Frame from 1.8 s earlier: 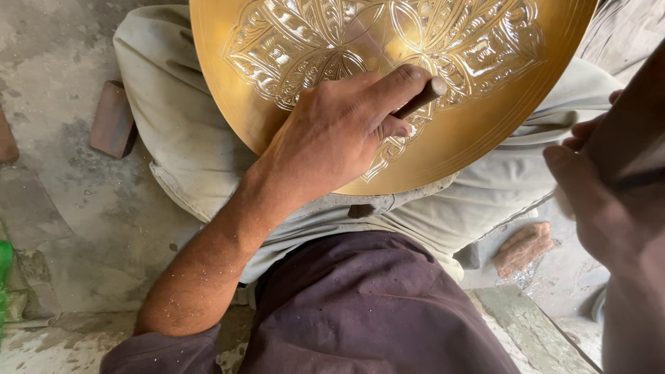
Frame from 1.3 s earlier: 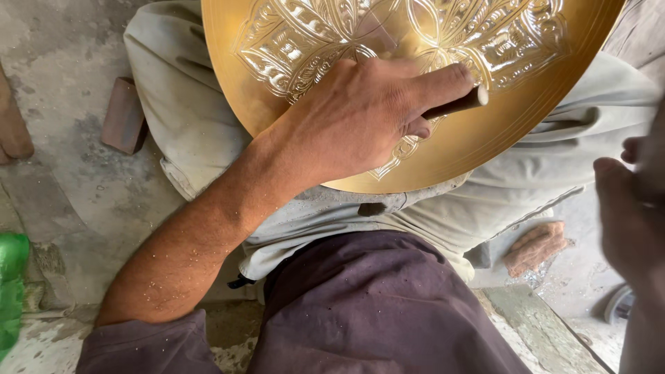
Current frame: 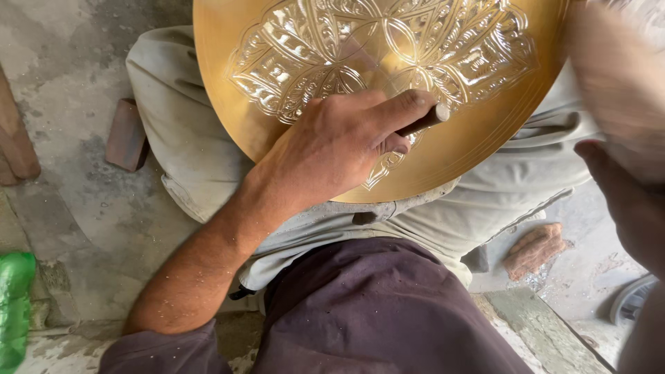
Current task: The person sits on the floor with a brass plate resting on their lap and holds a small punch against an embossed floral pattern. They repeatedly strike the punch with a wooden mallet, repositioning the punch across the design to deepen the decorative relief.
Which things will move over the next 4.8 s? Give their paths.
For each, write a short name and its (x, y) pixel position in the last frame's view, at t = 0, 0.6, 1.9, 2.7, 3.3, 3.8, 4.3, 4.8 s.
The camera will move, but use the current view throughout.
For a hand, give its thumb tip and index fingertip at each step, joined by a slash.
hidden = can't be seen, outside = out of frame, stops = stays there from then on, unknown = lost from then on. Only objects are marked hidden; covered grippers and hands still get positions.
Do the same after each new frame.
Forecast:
small metal punch: (426, 119) (434, 123) (439, 127) (357, 117) (359, 117) (439, 124) (445, 130) (442, 133)
wooden mallet stick: (623, 93) (599, 130) (605, 179) (509, 44) (492, 62) (616, 127) (603, 152) (576, 153)
left hand: (410, 146)/(427, 108) (413, 145)/(434, 107) (408, 139)/(441, 110) (377, 134)/(354, 120) (375, 134)/(356, 120) (426, 145)/(456, 106) (414, 135)/(449, 115) (418, 141)/(448, 119)
right hand: (579, 134)/(584, 130) (566, 159)/(574, 165) (537, 171)/(554, 178) (565, 101)/(596, 76) (562, 136)/(608, 96) (556, 210)/(601, 176) (553, 206)/(555, 199) (566, 201)/(565, 195)

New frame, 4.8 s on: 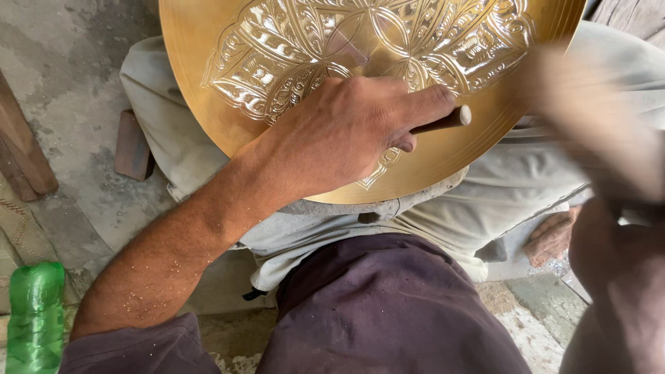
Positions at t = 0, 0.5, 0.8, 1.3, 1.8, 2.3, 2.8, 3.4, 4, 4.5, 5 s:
small metal punch: (445, 121) (441, 120) (443, 122) (441, 123) (439, 129) (435, 133) (435, 140) (437, 137) (393, 119) (421, 131) (422, 127)
wooden mallet stick: (603, 130) (589, 132) (634, 152) (623, 175) (616, 164) (607, 152) (594, 193) (597, 165) (603, 150) (605, 124) (611, 132)
left hand: (420, 131)/(451, 104) (418, 138)/(444, 103) (412, 145)/(438, 108) (412, 144)/(442, 108) (408, 149)/(443, 107) (409, 151)/(441, 112) (407, 152)/(440, 120) (403, 149)/(433, 122) (404, 153)/(395, 116) (409, 159)/(424, 121) (408, 151)/(418, 120)
right hand: (592, 185)/(591, 178) (572, 194)/(586, 172) (561, 202)/(596, 175) (560, 196)/(608, 157) (573, 195)/(585, 165) (565, 188)/(602, 156) (564, 203)/(568, 188) (573, 196)/(574, 180) (532, 211)/(564, 194) (520, 181)/(570, 154) (519, 170)/(577, 146)

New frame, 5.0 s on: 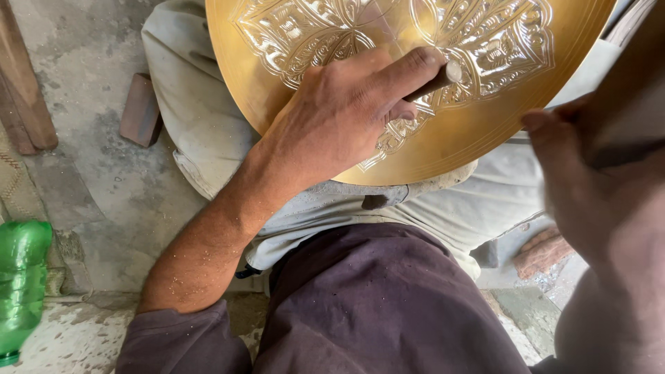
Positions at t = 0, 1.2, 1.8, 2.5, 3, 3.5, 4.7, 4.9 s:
small metal punch: (436, 81) (431, 65) (427, 69) (429, 53) (432, 48) (434, 46) (402, 47) (400, 44)
wooden mallet stick: (629, 99) (645, 9) (615, 18) (634, 2) (619, 7) outside outside outside
left hand: (419, 110)/(433, 70) (415, 96)/(427, 55) (410, 100)/(420, 57) (414, 86)/(416, 46) (417, 84)/(421, 41) (421, 81)/(423, 32) (405, 78)/(393, 42) (409, 80)/(389, 50)
right hand: (529, 140)/(592, 114) (541, 92)/(604, 41) (534, 86)/(625, 29) (643, 84)/outside outside outside outside outside

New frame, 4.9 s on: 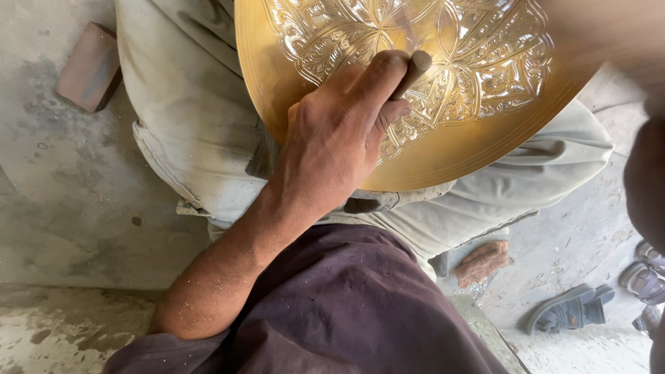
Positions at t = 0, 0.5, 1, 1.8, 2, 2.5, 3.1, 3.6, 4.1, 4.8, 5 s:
small metal punch: (412, 72) (406, 72) (403, 75) (363, 84) (368, 82) (375, 88) (373, 80) (374, 93) (375, 89) (368, 93) (366, 82)
wooden mallet stick: (613, 36) (553, 44) (563, 43) (579, 40) (549, 30) (512, 43) (508, 29) (505, 39) (516, 34) (511, 44) (639, 14)
left hand: (413, 105)/(403, 75) (409, 99)/(400, 71) (406, 102)/(399, 65) (391, 99)/(367, 83) (391, 100)/(370, 76) (394, 101)/(369, 66) (393, 98)/(372, 71) (393, 97)/(373, 75) (394, 99)/(372, 78) (391, 101)/(366, 79) (389, 103)/(363, 75)
right hand: (630, 117)/(628, 105) (631, 112)/(628, 101) (629, 116)/(627, 102) (619, 115)/(622, 102) (614, 113)/(618, 100) (625, 108)/(633, 96) (625, 104)/(639, 90) (623, 94)/(643, 81) (626, 90)/(655, 75) (631, 86)/outside (631, 89)/outside

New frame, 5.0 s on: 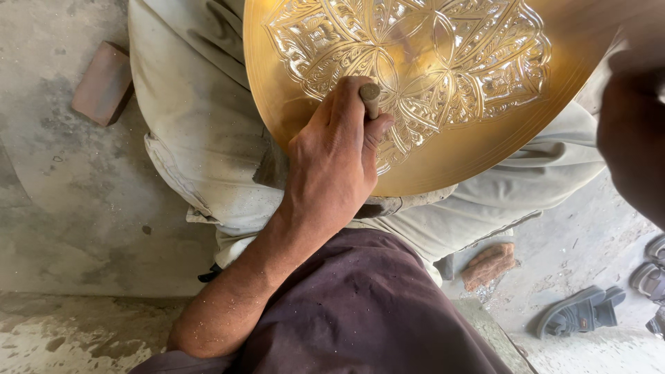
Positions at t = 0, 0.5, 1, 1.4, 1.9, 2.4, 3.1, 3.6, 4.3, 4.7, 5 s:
engraved brass plate: (421, 47) (421, 47) (421, 47) (421, 47) (421, 47) (450, 44) (478, 61) (435, 45) (427, 40) stops
small metal punch: (370, 100) (366, 102) (366, 104) (353, 115) outside outside outside (250, 125) (316, 145) (449, 116) (461, 127)
wooden mallet stick: (629, 26) (608, 28) (589, 30) (530, 80) (461, 245) (461, 245) (461, 245) (461, 245) (474, 286) (608, 212) outside
left hand: (393, 118)/(367, 93) (391, 117)/(368, 98) (392, 121)/(368, 106) (382, 122)/(360, 100) outside outside outside (301, 147)/(263, 109) (362, 171)/(339, 150) (451, 145)/(457, 107) (444, 153)/(466, 115)
right hand: (627, 95)/(659, 74) (637, 92)/(662, 67) (631, 102)/(644, 83) (588, 128)/(622, 119) (477, 232)/(492, 213) outside outside (385, 182)/(511, 123) (407, 213)/(457, 165) (529, 246)/(556, 208) (598, 182)/(635, 148)

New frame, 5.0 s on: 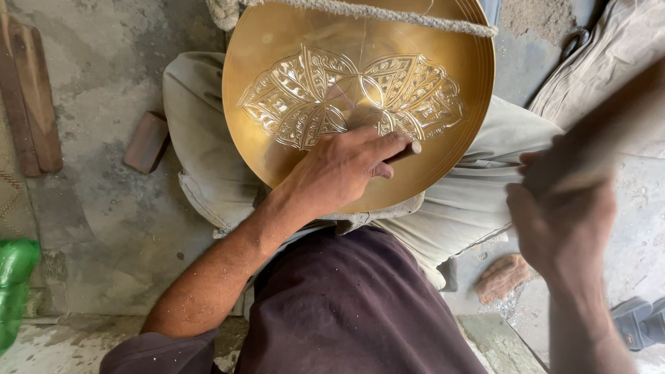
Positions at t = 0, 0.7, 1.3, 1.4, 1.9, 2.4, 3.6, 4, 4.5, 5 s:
small metal punch: (404, 152) (361, 157) (340, 179) (336, 166) (385, 151) (389, 145) (346, 151) (334, 182) (351, 159) (370, 142)
wooden mallet stick: (597, 135) (443, 123) (318, 122) (330, 117) (492, 123) (530, 135) (400, 106) (351, 138) (407, 123) (508, 129)
left hand: (395, 174)/(406, 143) (373, 162)/(361, 137) (361, 167)/(345, 162) (362, 168)/(346, 167) (389, 170)/(381, 150) (386, 166)/(390, 139) (364, 163)/(344, 147) (355, 171)/(337, 186) (368, 169)/(351, 158) (378, 162)/(372, 130)
right hand: (525, 187)/(549, 156) (527, 106)/(503, 92) (435, 95)/(423, 73) (436, 106)/(433, 79) (538, 152)/(534, 120) (545, 164)/(550, 139) (482, 106)/(450, 86) (433, 110)/(394, 87) (491, 116)/(466, 98) (546, 162)/(540, 124)

